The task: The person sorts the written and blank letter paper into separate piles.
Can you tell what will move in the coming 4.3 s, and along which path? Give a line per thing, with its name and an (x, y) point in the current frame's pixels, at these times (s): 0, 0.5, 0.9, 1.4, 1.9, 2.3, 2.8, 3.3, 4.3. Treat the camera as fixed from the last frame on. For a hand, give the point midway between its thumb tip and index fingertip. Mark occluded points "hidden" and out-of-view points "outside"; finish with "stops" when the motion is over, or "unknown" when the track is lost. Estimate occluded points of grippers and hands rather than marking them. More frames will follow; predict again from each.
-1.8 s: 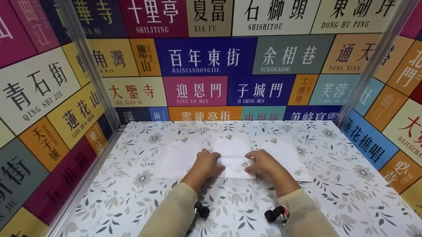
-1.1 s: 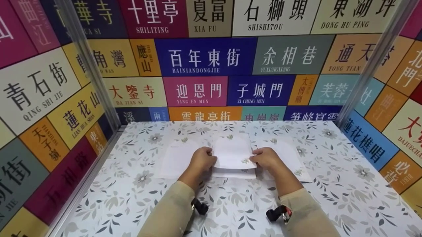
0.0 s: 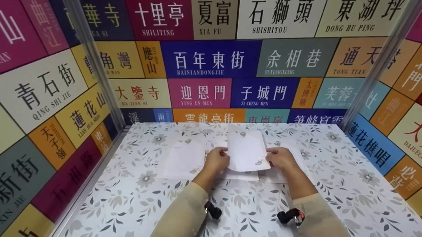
blank letter paper sheet: (247, 151) (267, 152) (280, 154) (285, 160) stops
left hand: (232, 151) (251, 153) (263, 157) (271, 162) (270, 162) (258, 154) (240, 148) (224, 144) (230, 162)
right hand: (271, 151) (292, 153) (307, 159) (313, 163) (316, 159) (298, 151) (271, 148) (258, 146) (250, 167)

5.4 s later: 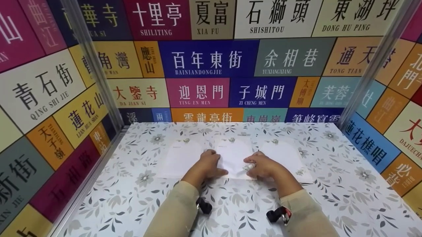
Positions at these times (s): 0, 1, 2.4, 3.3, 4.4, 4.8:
written letter paper sheet: (233, 157) (234, 156) (212, 150) (187, 154) (185, 157) (185, 157)
left hand: (228, 161) (227, 160) (196, 144) (170, 151) (193, 147) (208, 146)
right hand: (249, 164) (252, 162) (235, 149) (209, 153) (233, 150) (245, 150)

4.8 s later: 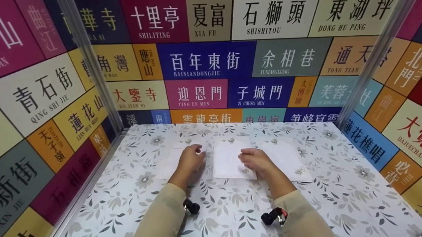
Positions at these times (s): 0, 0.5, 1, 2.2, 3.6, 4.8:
blank letter paper sheet: (233, 157) (233, 157) (233, 157) (234, 158) (235, 156) (249, 150)
left hand: (208, 146) (223, 146) (228, 158) (227, 164) (224, 155) (232, 149)
right hand: (244, 150) (258, 150) (251, 159) (252, 165) (256, 152) (273, 152)

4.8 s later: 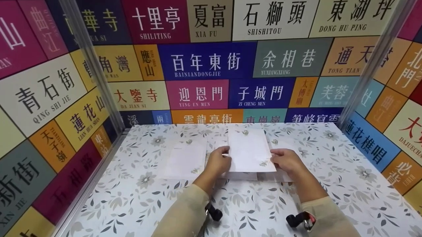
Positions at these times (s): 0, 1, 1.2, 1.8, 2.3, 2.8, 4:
blank letter paper sheet: (250, 150) (284, 153) (284, 157) (284, 161) stops
left hand: (233, 149) (266, 154) (266, 155) (269, 159) (268, 159) (260, 153) (230, 151)
right hand: (274, 152) (311, 156) (311, 158) (315, 157) (313, 157) (292, 151) (252, 150)

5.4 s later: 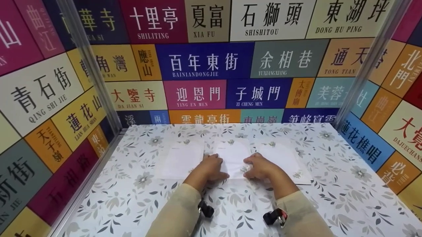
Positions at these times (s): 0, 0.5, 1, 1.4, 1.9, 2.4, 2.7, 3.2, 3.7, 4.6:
written letter paper sheet: (233, 159) (233, 159) (233, 159) (231, 156) (233, 157) (221, 152) (206, 153) (189, 156) (186, 161) (184, 160)
left hand: (229, 165) (229, 165) (229, 165) (227, 161) (217, 152) (203, 150) (190, 150) (172, 152) (169, 155) (186, 149)
right hand: (248, 165) (248, 163) (248, 163) (250, 160) (254, 154) (243, 150) (228, 151) (211, 154) (208, 157) (229, 149)

